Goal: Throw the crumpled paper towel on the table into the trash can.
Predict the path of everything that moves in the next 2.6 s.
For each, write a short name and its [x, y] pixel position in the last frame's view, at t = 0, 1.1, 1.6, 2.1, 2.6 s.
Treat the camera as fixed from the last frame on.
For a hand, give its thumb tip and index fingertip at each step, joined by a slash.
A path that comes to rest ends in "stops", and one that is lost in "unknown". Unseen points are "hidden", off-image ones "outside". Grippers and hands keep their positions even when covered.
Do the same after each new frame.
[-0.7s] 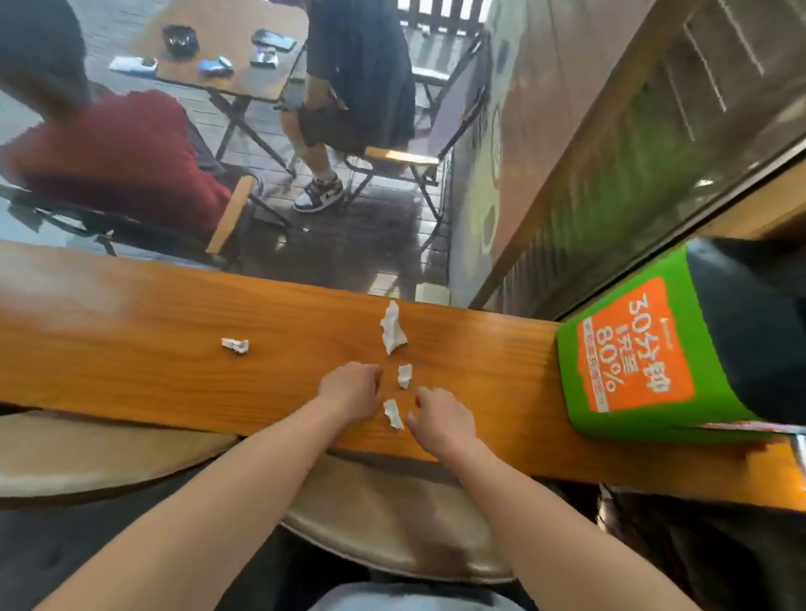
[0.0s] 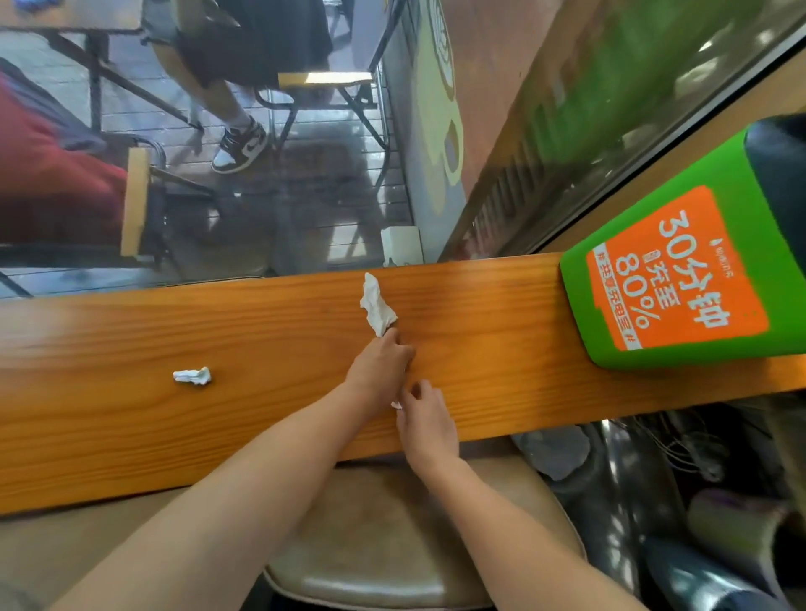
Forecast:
small crumpled white paper towel: [397, 404] [347, 385] hidden hidden hidden
left hand: [401, 363]/[405, 364] [227, 381]/[230, 391] [548, 426]/[540, 428] [662, 522]/[663, 524] [567, 473]/[565, 473]
right hand: [400, 407]/[397, 397] [366, 366]/[356, 368] [627, 475]/[619, 473] [722, 562]/[717, 557] [599, 495]/[593, 488]

